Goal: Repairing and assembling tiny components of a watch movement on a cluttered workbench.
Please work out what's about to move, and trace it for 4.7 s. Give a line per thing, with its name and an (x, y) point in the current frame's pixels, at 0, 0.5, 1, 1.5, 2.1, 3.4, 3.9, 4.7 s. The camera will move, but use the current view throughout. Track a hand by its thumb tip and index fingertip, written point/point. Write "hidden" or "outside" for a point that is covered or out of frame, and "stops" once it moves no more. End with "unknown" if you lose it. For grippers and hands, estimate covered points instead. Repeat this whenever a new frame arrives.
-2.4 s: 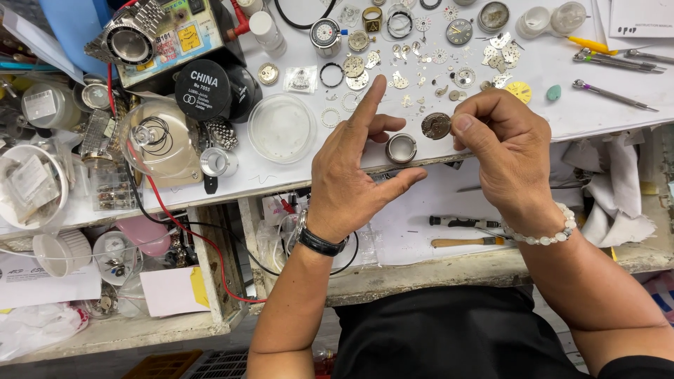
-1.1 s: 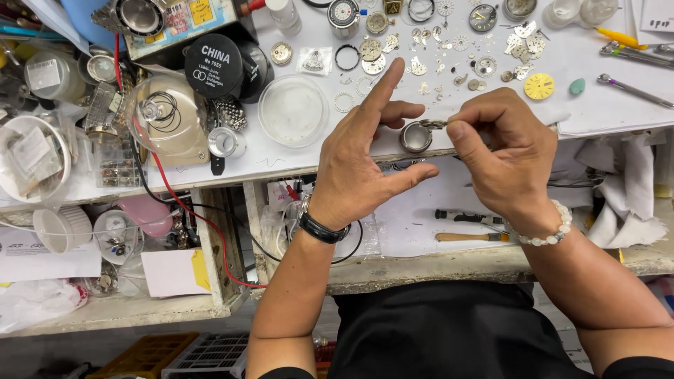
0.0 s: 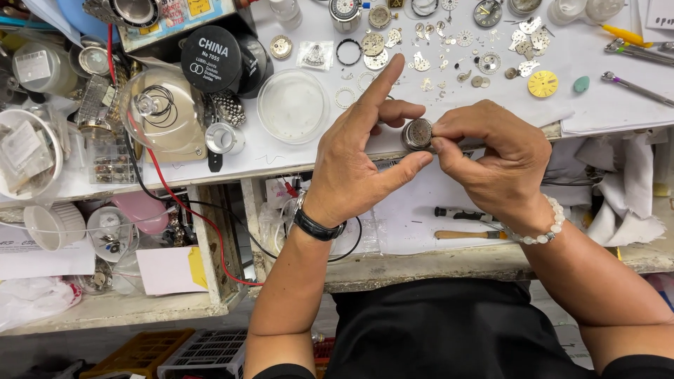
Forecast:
left hand: (428, 157)/(395, 63) (427, 147)/(392, 67) (429, 147)/(401, 71) (427, 149)/(397, 62) (441, 152)/(423, 77) (433, 149)/(393, 63) (432, 144)/(392, 61) (430, 149)/(391, 55)
right hand: (437, 133)/(439, 132) (439, 132)/(444, 127) (439, 135)/(444, 130) (441, 134)/(447, 123) (445, 135)/(448, 137) (445, 122)/(442, 130) stops

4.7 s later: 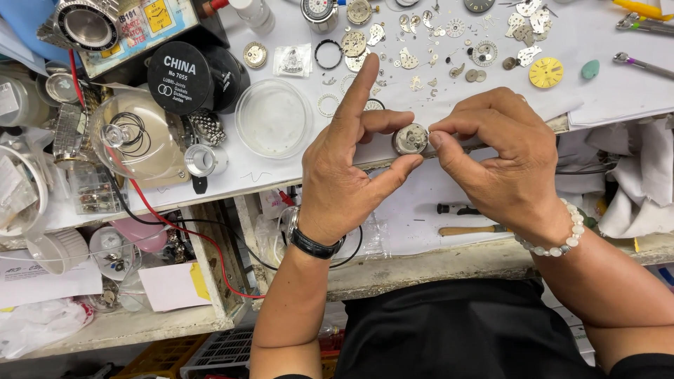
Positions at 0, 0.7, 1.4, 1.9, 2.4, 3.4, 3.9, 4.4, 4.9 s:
round watch movement: (412, 139) (411, 139) (419, 135) (428, 133) (424, 132) (419, 134) (417, 134) (414, 134) (410, 136)
metal ring movement holder: (408, 142) (407, 142) (415, 140) (424, 136) (420, 136) (409, 139) (407, 139) (404, 139) (401, 139)
green-banded precision screwdriver: (647, 28) (647, 28) (647, 28) (647, 28) (642, 29) (661, 28) (530, 96) (461, 114) (450, 119)
left hand: (421, 159)/(367, 65) (422, 157)/(369, 67) (431, 144)/(391, 70) (437, 146)/(389, 63) (434, 145)/(382, 69) (431, 144)/(382, 79) (430, 144)/(378, 73) stops
right hand: (434, 129)/(435, 131) (436, 130)/(436, 128) (471, 155)/(473, 144) outside (635, 70)/(647, 53) (662, 38)/(661, 22) (507, 100)/(564, 49) (447, 120)/(471, 85) (425, 131)/(452, 100)

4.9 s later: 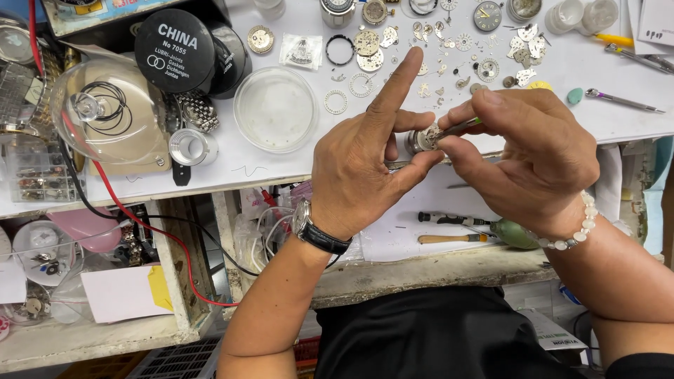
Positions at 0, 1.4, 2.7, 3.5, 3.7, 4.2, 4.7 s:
metal ring movement holder: (418, 141) (426, 144) (436, 139) (431, 137) stops
green-banded precision screwdriver: (463, 126) (477, 129) hidden (639, 84) stops
steel tweezers: (459, 186) (459, 186) (459, 186) (554, 250) (492, 226) (478, 215) (467, 213)
right hand: (443, 134)/(487, 104) (476, 121)/(505, 96) (633, 118)/(644, 143) (568, 255)/(588, 247) (486, 195)/(500, 193) (479, 188)/(480, 184) (478, 192)/(479, 185)

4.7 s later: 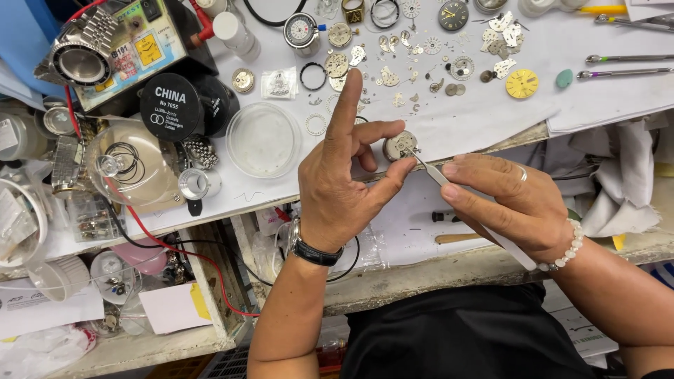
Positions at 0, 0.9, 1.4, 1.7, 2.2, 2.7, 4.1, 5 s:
steel tweezers: (474, 211) (538, 181) (549, 183) (494, 169) (453, 152) (458, 158) (457, 154) (466, 154)
semicircular metal watch rotor: (402, 143) (470, 103) stops
left hand: (412, 156)/(351, 86) (410, 154)/(354, 86) (415, 161)/(350, 86) (408, 160)/(353, 88) (409, 159)/(346, 91) (421, 159)/(335, 90) (404, 157)/(343, 89) (407, 158)/(344, 87)
right hand: (455, 196)/(449, 190) (522, 159)/(518, 155) (524, 153)/(530, 153) (452, 158)/(450, 151) (422, 132)/(420, 138) (430, 139)/(434, 149) (421, 143)/(423, 136) (432, 138)/(433, 127)

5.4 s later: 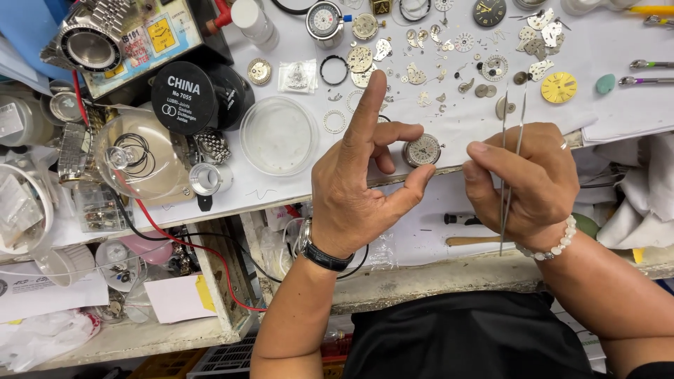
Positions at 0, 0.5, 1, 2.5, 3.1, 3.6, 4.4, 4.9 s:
round watch movement: (423, 149) (427, 152) (428, 152) (406, 162) stops
metal ring movement holder: (415, 153) (419, 156) (421, 156) (396, 164) stops
steel tweezers: (508, 172) (551, 179) hidden (668, 116) stops
teal cleaning putty lump: (605, 84) (605, 84) (605, 84) (411, 155) (424, 143) (418, 148) (420, 145) (444, 124)
left hand: (429, 162)/(374, 88) (432, 164)/(378, 89) (431, 160)/(379, 87) (418, 172)/(365, 82) stops
right hand: (474, 158)/(479, 148) (522, 164)/(546, 128) outside (435, 149)/(418, 143) (438, 139)/(437, 129) (434, 140)/(435, 133) (437, 150)/(428, 141) (430, 131)/(434, 125)

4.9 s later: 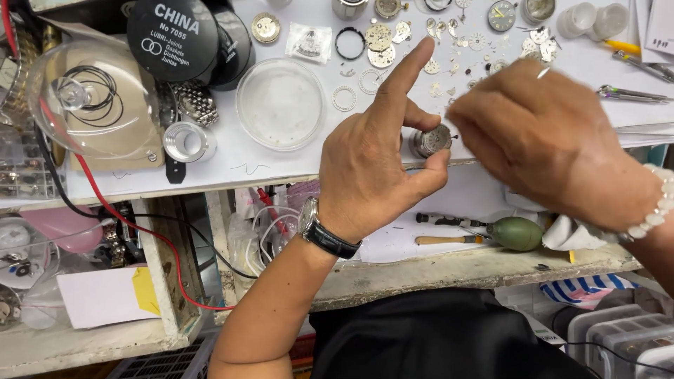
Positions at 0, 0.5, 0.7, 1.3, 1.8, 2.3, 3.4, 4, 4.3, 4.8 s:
round watch movement: (434, 139) (442, 136) (447, 134) (452, 133) (449, 134) (446, 133) (448, 134) (446, 135) (444, 137) (447, 132)
metal ring movement holder: (422, 143) (431, 139) (436, 138) (442, 137) (435, 138) (433, 138) (436, 139) (435, 138) (432, 141) (438, 136)
teal cleaning putty lump: (486, 102) (521, 79) (538, 111) (531, 138) (470, 140) (474, 134) (498, 123) (478, 107) (462, 128) (543, 116)
left hand: (436, 158)/(422, 54) (430, 161)/(421, 46) (456, 161)/(421, 50) (439, 153)/(426, 47) (447, 154)/(411, 35) (448, 152)/(415, 37) (464, 159)/(411, 38) (451, 153)/(412, 38) (450, 154)/(416, 39) (465, 148)/(395, 47)
right hand: (457, 114)/(462, 108) (521, 74)/(523, 77) (536, 104)/(538, 101) (502, 140)/(516, 129) (462, 145)/(464, 134) (477, 139)/(471, 128) (496, 120)/(494, 117) (466, 119)/(463, 107) (462, 124)/(456, 116) (538, 111)/(542, 110)

